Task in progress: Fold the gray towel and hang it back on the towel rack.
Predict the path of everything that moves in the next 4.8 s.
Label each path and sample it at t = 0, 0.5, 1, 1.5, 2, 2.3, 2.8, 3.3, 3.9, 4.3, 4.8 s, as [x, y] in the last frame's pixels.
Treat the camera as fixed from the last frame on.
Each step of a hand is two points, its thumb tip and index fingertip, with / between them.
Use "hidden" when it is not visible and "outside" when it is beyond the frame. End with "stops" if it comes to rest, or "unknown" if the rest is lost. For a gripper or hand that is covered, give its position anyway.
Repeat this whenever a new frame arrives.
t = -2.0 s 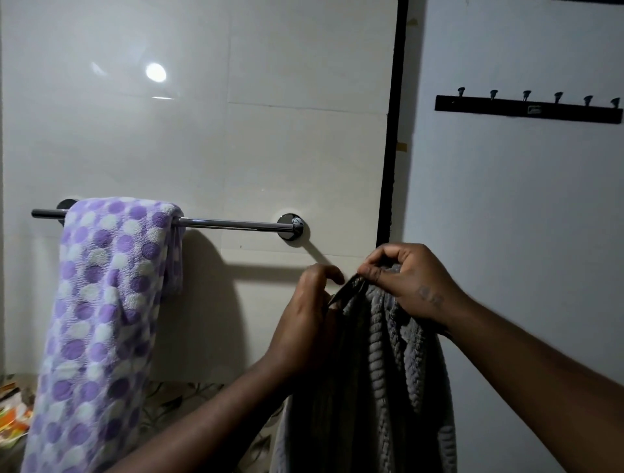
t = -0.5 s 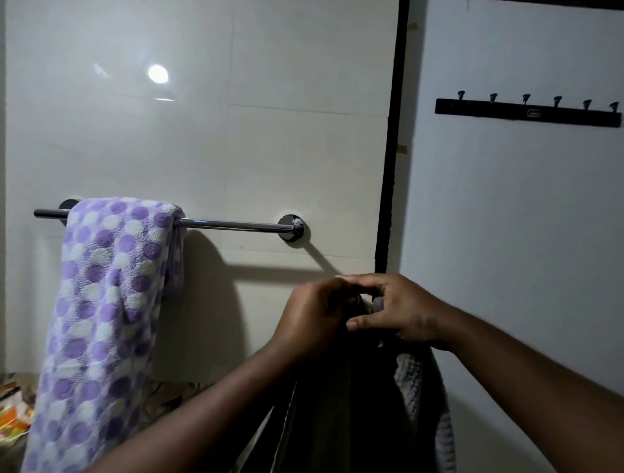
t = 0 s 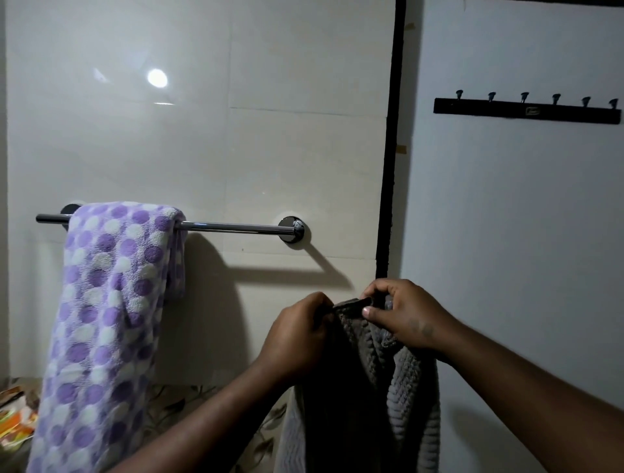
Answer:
gray ribbed towel: [363, 390] [369, 393] [380, 391] [372, 403] [362, 404] [359, 410] [355, 414] [360, 420] [377, 398] [417, 374] [392, 359]
left hand: [330, 317]/[331, 318] [313, 324]/[320, 323] [326, 329]/[321, 318] [332, 307]/[344, 298] [361, 318]/[358, 316] [361, 312]/[366, 321] [356, 328]/[364, 325] [351, 331]/[361, 328] [380, 311]/[370, 294] [355, 379]/[361, 351] [285, 316]/[274, 320]
right hand: [362, 308]/[361, 298] [377, 294]/[372, 292] [372, 292]/[379, 293] [379, 272]/[393, 284] [367, 310]/[369, 302] [360, 312]/[365, 305] [358, 320]/[360, 315] [368, 336]/[361, 323] [400, 279]/[401, 271] [438, 231]/[437, 221] [467, 228]/[468, 216]

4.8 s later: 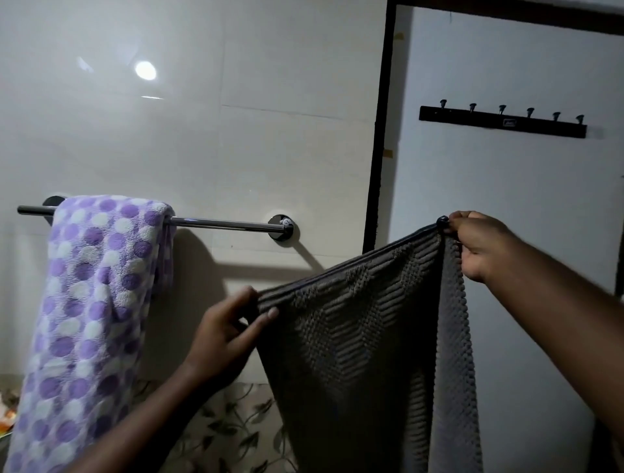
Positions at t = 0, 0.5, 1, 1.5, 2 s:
gray ribbed towel: [375, 351] [323, 329] [347, 363] [357, 354] [350, 357]
left hand: [275, 310]/[264, 314] [255, 224]/[238, 228] [343, 270]/[338, 285] [362, 280]/[366, 238] [395, 259]/[370, 254]
right hand: [447, 231]/[448, 219] [444, 256]/[448, 244] [347, 268]/[335, 260] [376, 277]/[373, 249] [398, 264]/[395, 254]

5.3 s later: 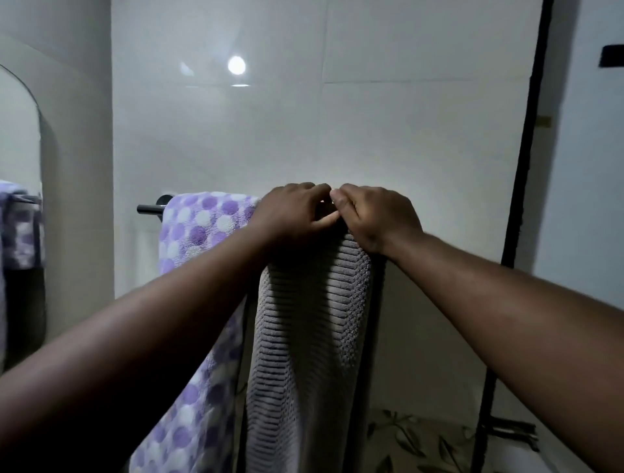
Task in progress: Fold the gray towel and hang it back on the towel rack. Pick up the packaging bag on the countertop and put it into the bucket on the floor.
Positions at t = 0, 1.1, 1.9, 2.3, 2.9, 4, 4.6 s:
gray ribbed towel: [310, 341] [312, 326] stops
orange and white packaging bag: [119, 400] [119, 400] [119, 400] [119, 400] [112, 407] outside outside
left hand: [333, 209]/[323, 198] [174, 368]/[148, 294] [77, 444]/[49, 395] [94, 433]/[55, 412] [96, 412]/[84, 408] outside unknown
right hand: [336, 192]/[345, 207] [204, 353]/[235, 272] [104, 400]/[123, 361] [138, 396]/[156, 369] [120, 382]/[145, 390] [103, 469]/outside outside

